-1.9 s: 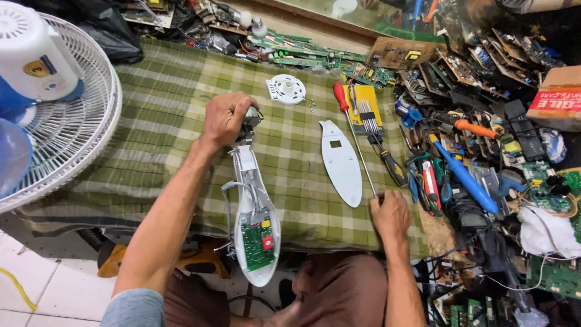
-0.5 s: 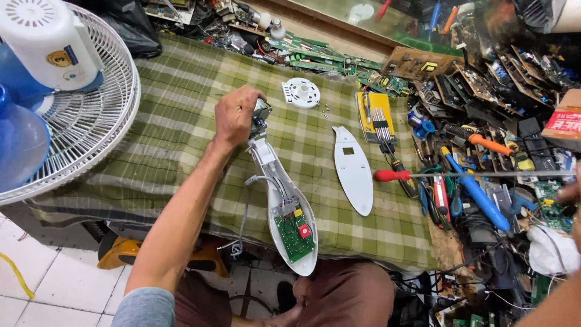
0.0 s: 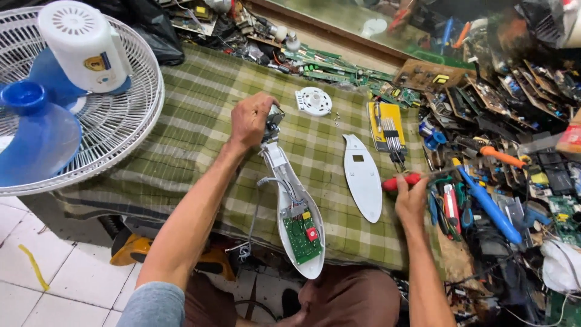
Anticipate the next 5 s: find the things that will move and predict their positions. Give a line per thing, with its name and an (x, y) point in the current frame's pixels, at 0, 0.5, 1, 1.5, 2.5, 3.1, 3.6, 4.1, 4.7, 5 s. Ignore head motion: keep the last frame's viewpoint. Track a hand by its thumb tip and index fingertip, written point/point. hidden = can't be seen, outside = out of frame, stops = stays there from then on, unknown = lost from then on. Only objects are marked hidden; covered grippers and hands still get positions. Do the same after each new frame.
long red-handled screwdriver: (463, 166) (359, 214) (320, 227) (318, 227) (315, 226) (316, 225) (312, 229) (314, 228) (315, 226) (318, 226)
right hand: (398, 175)/(412, 171) (361, 275)/(368, 246) (346, 298)/(351, 276) (345, 299)/(350, 275) (334, 295)/(341, 275) (339, 290)/(347, 275) (335, 296)/(342, 278) (350, 295)/(327, 284) (344, 307)/(347, 283) (341, 298)/(350, 281)

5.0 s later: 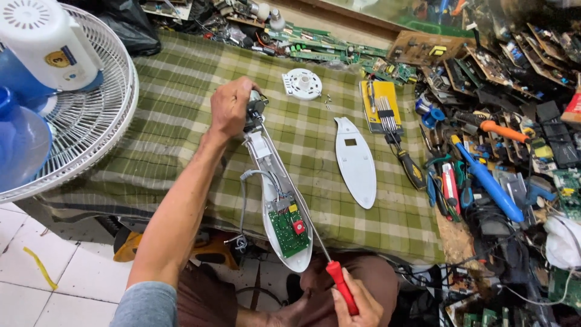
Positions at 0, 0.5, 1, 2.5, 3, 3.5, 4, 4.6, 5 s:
white fan stem with motor and green circuit board: (277, 191) (276, 191) (276, 192) (280, 187) (281, 187) (284, 182) stops
long red-handled screwdriver: (309, 216) (306, 218) (305, 218) (316, 212) (322, 207) (332, 204) (328, 194) stops
left hand: (246, 83)/(256, 100) (246, 84)/(256, 101) (248, 86)/(256, 101) (242, 82)/(254, 96) (241, 82)/(252, 96) (238, 78)/(251, 93) stops
right hand: (334, 288)/(343, 270) (356, 301)/(336, 270) (339, 292)/(326, 274) (368, 288)/(365, 277) (394, 283)/(375, 267) (386, 277)/(389, 262) (400, 259)/(381, 252) (391, 264)/(379, 250) (381, 262)/(372, 252)

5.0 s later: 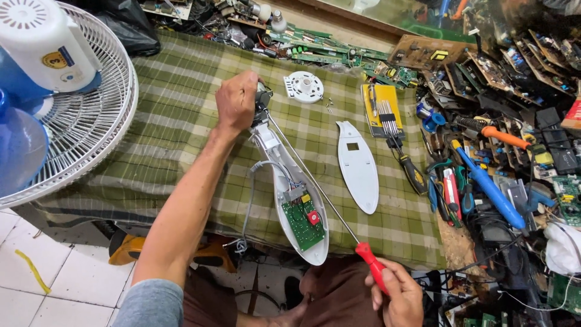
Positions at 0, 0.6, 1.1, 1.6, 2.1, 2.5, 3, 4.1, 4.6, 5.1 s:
long red-handled screwdriver: (330, 203) (328, 203) (329, 204) (332, 196) (329, 194) (330, 196) (336, 197) (338, 197) (341, 193) (358, 190)
left hand: (251, 77)/(257, 93) (253, 77)/(257, 95) (255, 78)/(254, 95) (257, 76)/(257, 95) (258, 73)/(263, 91) (259, 75)/(259, 94) (259, 75)/(258, 95) (264, 75)/(261, 94) (271, 73)/(277, 84) (269, 74)/(266, 91)
right hand: (385, 269)/(375, 259) (369, 263)/(364, 249) (366, 258)/(360, 248) (364, 250)/(375, 237) (354, 249)/(365, 232) (353, 233)/(353, 227) (353, 223)/(363, 229) (344, 210)/(352, 218) (345, 204)/(349, 207) (358, 194)/(359, 194)

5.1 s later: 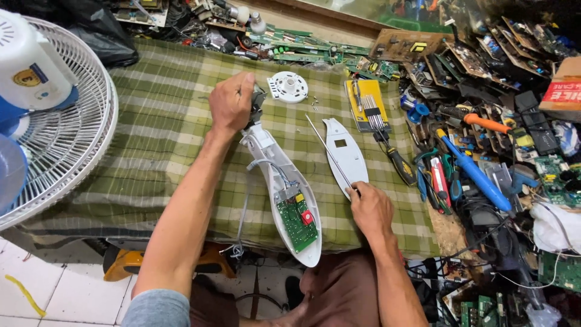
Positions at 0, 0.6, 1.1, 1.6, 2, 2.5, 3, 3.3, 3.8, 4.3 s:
white fan stem with motor and green circuit board: (282, 182) (278, 185) (279, 184) (279, 182) (281, 184) (279, 188) (277, 191) (269, 194) (261, 201) (268, 202)
long red-handled screwdriver: (350, 186) (404, 172) stops
white oval cover plate with square hole: (347, 161) (347, 161) (347, 161) (347, 161) (363, 158) (375, 156) stops
left hand: (252, 77)/(250, 94) (237, 82)/(246, 92) (239, 82)/(248, 92) (239, 81)/(247, 91) (243, 82)/(249, 92) (255, 83)/(254, 94) (258, 84)/(255, 98) (257, 87)/(250, 102) (281, 100)/(270, 111) (316, 121)/(297, 120)
right hand: (350, 190)/(350, 190) (404, 174)/(406, 171) (295, 132)/(299, 132) (326, 101)/(328, 93) (345, 155)/(357, 133) (267, 148)/(271, 135) (256, 123)/(265, 118) (259, 129)/(265, 122) (262, 185)/(275, 159) (273, 191)/(272, 174)

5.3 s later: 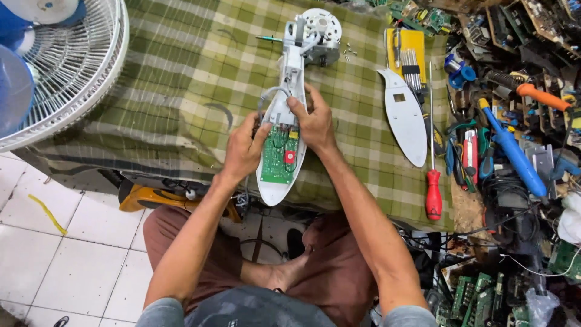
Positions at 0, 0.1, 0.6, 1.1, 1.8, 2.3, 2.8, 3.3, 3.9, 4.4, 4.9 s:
white fan stem with motor and green circuit board: (289, 111) (288, 110) (287, 108) (286, 109) (285, 107) (284, 110) (283, 109) (284, 110) (285, 116) (286, 122) (285, 122)
right hand: (287, 99)/(297, 83) (290, 97)/(295, 81) (266, 164)/(306, 110) (306, 143)/(313, 111) (272, 144)/(294, 102) (279, 136)/(305, 95) (286, 130)/(299, 99) (290, 139)/(306, 100) (326, 174)/(330, 150) (332, 185)/(336, 162) (332, 186)/(337, 166)

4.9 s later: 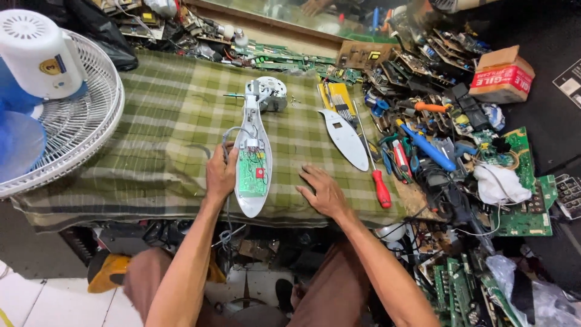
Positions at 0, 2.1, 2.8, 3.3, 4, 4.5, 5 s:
white fan stem with motor and green circuit board: (252, 143) (254, 128) (255, 140) stops
grey analog multimeter with test leads: hidden hidden (309, 154) (321, 174) (320, 191) (317, 167) (316, 166)
left hand: (238, 150)/(237, 145) (236, 148)/(236, 143) (232, 154)/(223, 145) (313, 198)/(292, 192) (303, 173)/(296, 161) (308, 158)/(295, 141) (325, 213)/(327, 204)
right hand: (297, 186)/(299, 172) (453, 4)/outside (321, 156)/(318, 143) (340, 186)/(338, 175) (347, 212)/(358, 193) (334, 205)/(337, 204) (346, 200)/(347, 200)

